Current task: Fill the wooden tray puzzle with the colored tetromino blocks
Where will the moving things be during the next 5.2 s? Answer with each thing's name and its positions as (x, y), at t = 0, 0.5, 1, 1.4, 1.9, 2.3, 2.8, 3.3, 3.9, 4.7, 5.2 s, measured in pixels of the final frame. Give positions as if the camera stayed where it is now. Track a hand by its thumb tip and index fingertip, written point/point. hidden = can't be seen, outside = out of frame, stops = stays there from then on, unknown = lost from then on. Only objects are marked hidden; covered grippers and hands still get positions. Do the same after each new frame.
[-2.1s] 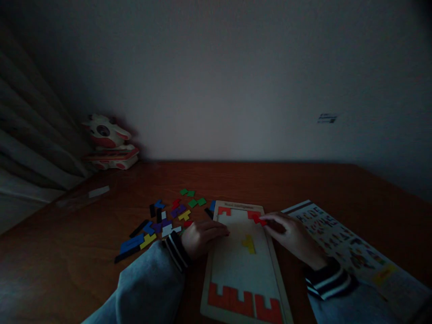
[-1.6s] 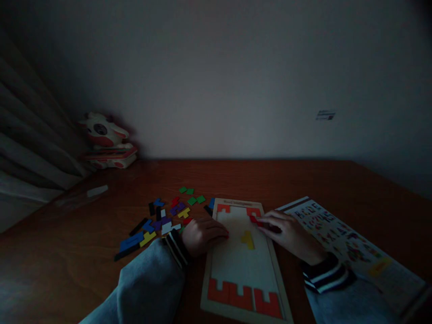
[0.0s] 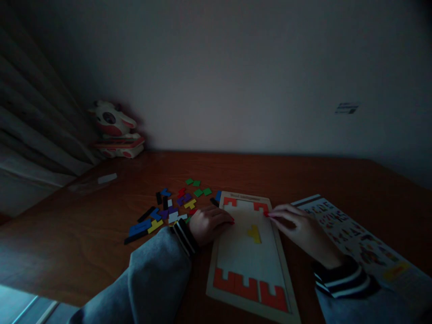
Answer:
red block: (230, 221) (230, 219) (229, 218) (229, 216) (228, 213) (227, 209) (229, 204) stops
red block: hidden hidden hidden (236, 218) (247, 206) (243, 208) (245, 206) (243, 209) (246, 207) (224, 249) (222, 253)
left hand: (231, 224)/(233, 222) (231, 226)/(233, 225) (231, 226)/(233, 224) (234, 221)/(231, 218) (225, 215)/(230, 214) (226, 214)/(231, 213) (233, 224)/(232, 208) (233, 225)/(231, 203) (231, 222)/(235, 207) (222, 216)/(231, 210) (223, 218)/(231, 216)
right hand: (274, 218)/(268, 217) (267, 224)/(258, 218) (270, 218)/(262, 214) (234, 226)/(232, 221) (246, 208)/(243, 209) (244, 210)/(240, 211) (246, 208)/(244, 211) (244, 211)/(243, 213) (248, 211)/(245, 208) (224, 256)/(225, 242) (224, 259)/(220, 243)

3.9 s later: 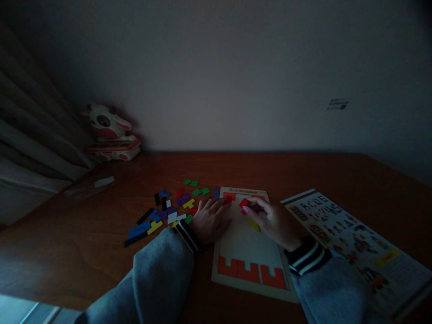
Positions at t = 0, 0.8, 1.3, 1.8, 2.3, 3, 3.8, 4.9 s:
red block: (244, 204) (224, 246) (222, 250) stops
red block: (193, 211) (193, 211) (193, 211) (193, 211) hidden hidden (203, 209) (255, 255)
left hand: (230, 220)/(233, 205) (221, 214)/(229, 208) (222, 216)/(230, 213) (224, 216)/(230, 214) (224, 215)/(230, 215) (204, 216)/(206, 210) (205, 209)/(208, 200) (249, 263)/(252, 264)
right hand: (246, 208)/(244, 205) (224, 253)/(225, 239) (224, 256)/(220, 241) (221, 260)/(222, 241) (269, 263)/(256, 250) (285, 283)/(278, 263) (287, 280)/(284, 254) (265, 261)/(258, 250)

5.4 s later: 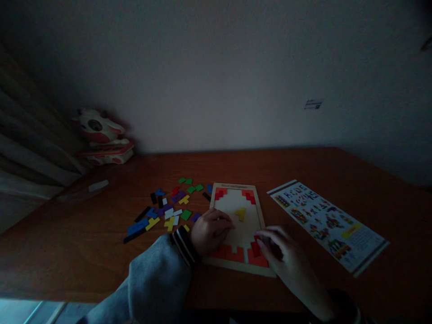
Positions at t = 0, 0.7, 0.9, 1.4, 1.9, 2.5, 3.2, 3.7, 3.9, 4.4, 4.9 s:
yellow T-shaped block: (240, 214) (240, 214) (240, 214) (240, 213) (245, 211) (268, 204) stops
left hand: (228, 228)/(236, 229) (226, 226)/(233, 226) (224, 223)/(231, 221) (236, 253)/(239, 240) (239, 264)/(242, 246) (234, 236)/(235, 230) (219, 222)/(226, 216) (219, 223)/(226, 218) (214, 215)/(219, 211) (188, 199)/(189, 196) (190, 200)/(191, 197)
right hand: (262, 241)/(257, 238) (260, 245)/(254, 240) (258, 240)/(252, 233) (241, 219)/(238, 210) (245, 216)/(242, 204) (264, 202)/(264, 198) (236, 238)/(238, 232) (236, 249)/(235, 232) (236, 231)/(237, 227) (237, 242)/(236, 226) (238, 238)/(237, 226)

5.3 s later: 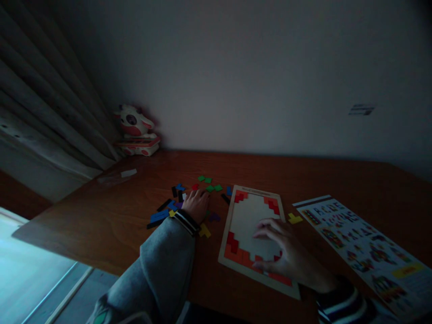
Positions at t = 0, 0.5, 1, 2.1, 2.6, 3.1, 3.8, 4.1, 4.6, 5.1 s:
orange U-shaped block: (254, 264) (257, 234) (258, 231) (243, 215) (243, 215) (236, 207) stops
left hand: (208, 198)/(209, 195) (221, 208)/(227, 205) (232, 222)/(237, 219) (231, 216)/(237, 214) (238, 236)/(244, 222) (242, 231)/(242, 212) (218, 202)/(220, 197) (201, 194)/(199, 188) (210, 201)/(208, 193) (207, 204)/(214, 195)
right hand: (256, 263)/(255, 240) (261, 234)/(258, 232) (258, 238)/(255, 229) (249, 217)/(237, 211) (253, 206)/(247, 203) (252, 208)/(247, 207) (275, 198)/(273, 196) stops

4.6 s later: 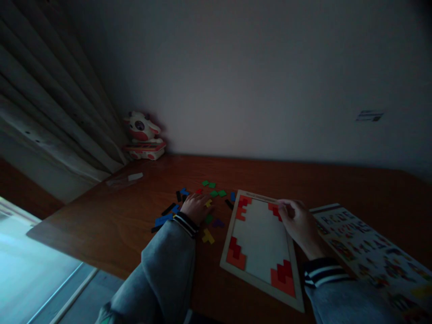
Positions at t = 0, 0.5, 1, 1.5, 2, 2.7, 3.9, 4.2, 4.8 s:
green Z-shaped block: (209, 184) (209, 184) (209, 184) (209, 184) (209, 184) (208, 184) (209, 194) stops
left hand: (214, 206)/(212, 198) (211, 209)/(218, 201) (215, 208)/(216, 201) (217, 205)/(218, 200) (216, 194)/(214, 190) (207, 189)/(207, 188) (214, 197)/(210, 195) (214, 197)/(211, 196) (213, 200)/(214, 197)
right hand: (281, 205)/(278, 203) (281, 205)/(278, 203) (280, 205)/(277, 203) (279, 205)/(276, 204) (277, 205)/(274, 204) (224, 198)/(216, 195) (224, 202)/(224, 199) (223, 202)/(223, 197) (219, 197)/(218, 192)

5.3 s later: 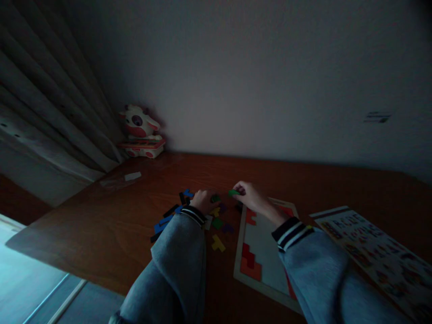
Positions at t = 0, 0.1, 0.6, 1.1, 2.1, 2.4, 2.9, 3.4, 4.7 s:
red block: (294, 274) (294, 274) (294, 274) (294, 270) (292, 267) (297, 258) (294, 260) (300, 274) (311, 288)
green Z-shaped block: (234, 192) (250, 194) (290, 242) (307, 266) (299, 261) (307, 249) (308, 271) (315, 278) (299, 260)
green Z-shaped block: (214, 198) (214, 198) (218, 201) (220, 202) (221, 202) (226, 200) (278, 270) (285, 291) (275, 276)
left hand: (219, 202)/(220, 196) (219, 202)/(219, 196) (220, 204)/(224, 201) (221, 203)/(225, 203) (223, 203)/(226, 203) (227, 203)/(230, 199) (278, 271)/(284, 273) (285, 293)/(292, 296) (274, 278)/(277, 268)
right hand: (234, 196)/(233, 193) (249, 197)/(248, 194) (294, 249)/(286, 241) (312, 274)/(302, 265) (301, 269)/(290, 259) (308, 254)/(303, 246) (310, 276)/(298, 263) (313, 284)/(304, 276) (301, 265)/(293, 251)

